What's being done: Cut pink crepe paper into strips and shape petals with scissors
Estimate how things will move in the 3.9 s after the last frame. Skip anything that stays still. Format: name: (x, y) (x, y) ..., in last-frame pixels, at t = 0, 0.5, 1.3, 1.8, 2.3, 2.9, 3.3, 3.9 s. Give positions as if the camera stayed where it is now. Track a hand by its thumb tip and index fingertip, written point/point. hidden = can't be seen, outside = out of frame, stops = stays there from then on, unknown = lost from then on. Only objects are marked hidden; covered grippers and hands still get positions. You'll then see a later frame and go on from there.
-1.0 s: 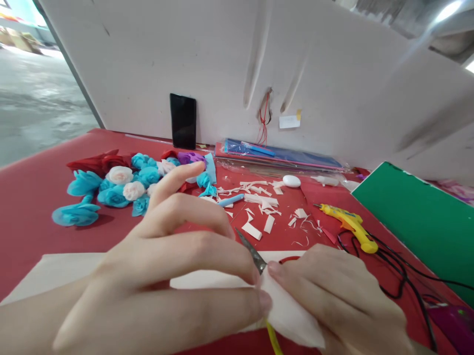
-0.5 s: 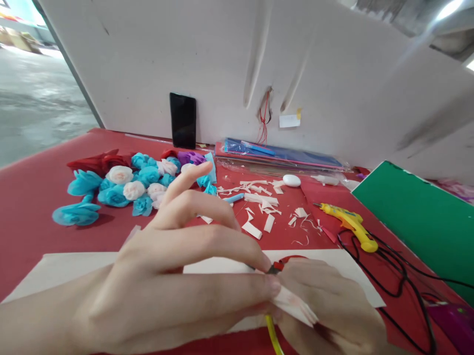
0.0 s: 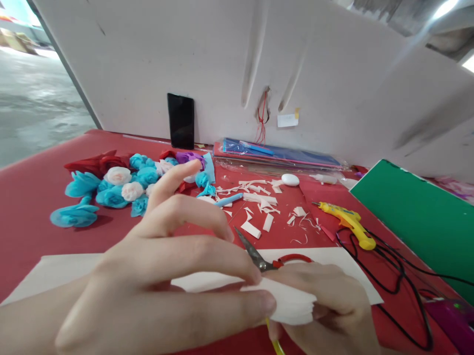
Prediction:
folded pale pink crepe paper piece: (285, 301) (286, 300) (250, 318) (265, 314) (273, 256) (275, 265) (279, 287) (275, 297)
left hand: (259, 295)/(251, 301) (241, 271)/(249, 301) (227, 290)/(289, 305) (257, 302)/(276, 312) (262, 257)/(273, 263) (261, 263)/(280, 258) (250, 258)/(278, 292) (232, 278)/(268, 316)
right hand: (268, 308)/(245, 310) (257, 328)/(253, 328) (260, 332)/(279, 345) (274, 327)/outside (248, 298)/(250, 298) (263, 283)/(279, 323) (264, 302)/(302, 331) (269, 315)/(297, 338)

